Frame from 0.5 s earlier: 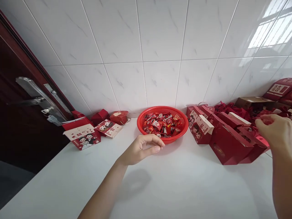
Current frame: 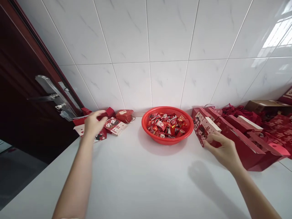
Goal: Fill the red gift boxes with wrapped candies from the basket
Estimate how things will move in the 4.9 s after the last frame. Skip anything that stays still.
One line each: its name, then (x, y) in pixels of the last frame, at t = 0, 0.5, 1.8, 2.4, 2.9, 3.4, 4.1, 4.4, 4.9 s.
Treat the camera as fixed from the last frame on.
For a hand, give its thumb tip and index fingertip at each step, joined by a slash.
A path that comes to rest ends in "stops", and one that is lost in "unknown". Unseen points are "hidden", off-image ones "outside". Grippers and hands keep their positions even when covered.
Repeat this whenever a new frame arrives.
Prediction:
red and cream gift box with bride and groom: (98, 134) (97, 139) (168, 174) (165, 158) stops
right hand: (204, 140)/(210, 147) (179, 145)/(185, 152) (176, 158)/(183, 169) (172, 143)/(180, 152) (177, 110)/(177, 116) (178, 113)/(178, 117) (175, 114)/(177, 114) (177, 114)/(180, 116) (178, 114)/(179, 116)

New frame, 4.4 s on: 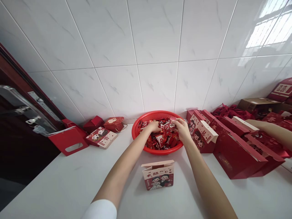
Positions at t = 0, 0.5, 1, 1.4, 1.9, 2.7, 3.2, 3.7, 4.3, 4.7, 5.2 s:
left hand: (161, 130)/(160, 129) (161, 133)/(164, 131) (161, 132)/(163, 131) (160, 135)/(162, 133) (156, 143)/(160, 140) (154, 143)/(159, 137) (170, 119)/(167, 117) (161, 127)/(163, 128) (163, 135)/(162, 132) (160, 123)/(157, 126) (165, 118)/(164, 122)

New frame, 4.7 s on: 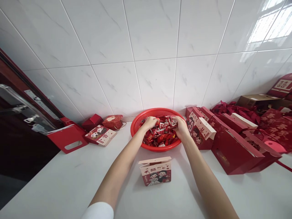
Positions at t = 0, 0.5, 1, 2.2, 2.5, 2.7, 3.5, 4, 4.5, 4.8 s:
left hand: (158, 120)/(156, 124) (163, 116)/(162, 119) (165, 119)/(166, 118) (171, 143)/(174, 137) (166, 139)/(170, 134) (162, 131)/(164, 124) (167, 137)/(170, 138) (160, 147)/(167, 147) (162, 143)/(162, 139) (164, 130)/(162, 126)
right hand: (171, 117)/(172, 118) (168, 120)/(170, 119) (168, 120)/(170, 116) (174, 116)/(177, 115) stops

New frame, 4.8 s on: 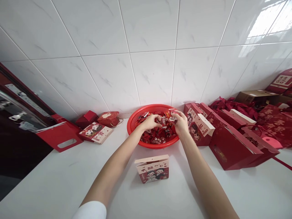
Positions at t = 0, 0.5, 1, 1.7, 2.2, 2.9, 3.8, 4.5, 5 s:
left hand: (162, 127)/(160, 122) (159, 119)/(162, 118) (161, 117)/(162, 113) (157, 118)/(159, 119) (158, 122)/(162, 119) (161, 144)/(165, 143) (156, 119)/(159, 112) (159, 115)/(162, 114) (147, 164)/(146, 165)

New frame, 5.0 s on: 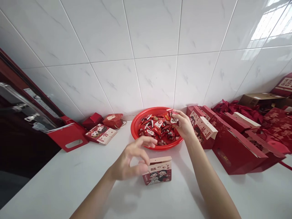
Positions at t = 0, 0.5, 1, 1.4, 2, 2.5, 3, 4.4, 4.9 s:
red and cream gift box with bride and groom: (158, 171) (155, 166) (157, 161) (157, 163) (157, 164) (157, 160) (155, 164) hidden hidden
handful of red wrapped candies: (172, 117) (172, 128) (160, 140) (159, 143) (160, 151) hidden hidden hidden hidden
left hand: (150, 164)/(149, 165) (151, 155)/(155, 150) (156, 156)/(159, 143) (156, 156)/(157, 151) (157, 159)/(160, 142) (156, 156)/(158, 142) (147, 145)/(147, 136) (150, 144)/(152, 143) (150, 146)/(153, 146)
right hand: (171, 115)/(173, 112) (168, 128)/(167, 120) (160, 143)/(154, 136) (154, 148)/(152, 140) (160, 149)/(154, 152) (162, 143)/(162, 144) (159, 146)/(167, 145) unknown

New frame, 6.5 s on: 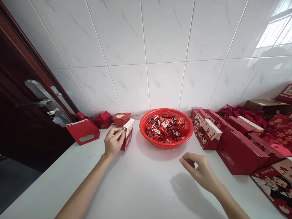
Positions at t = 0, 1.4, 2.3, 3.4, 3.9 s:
red and cream gift box with two cartoon faces: (127, 134) (163, 170) stops
left hand: (124, 131)/(126, 131) (160, 148)/(163, 151) (156, 132)/(160, 136) (164, 143)/(164, 144) (167, 144)/(171, 144)
right hand: (180, 158)/(184, 167) (167, 150)/(177, 154) (173, 122)/(174, 126) stops

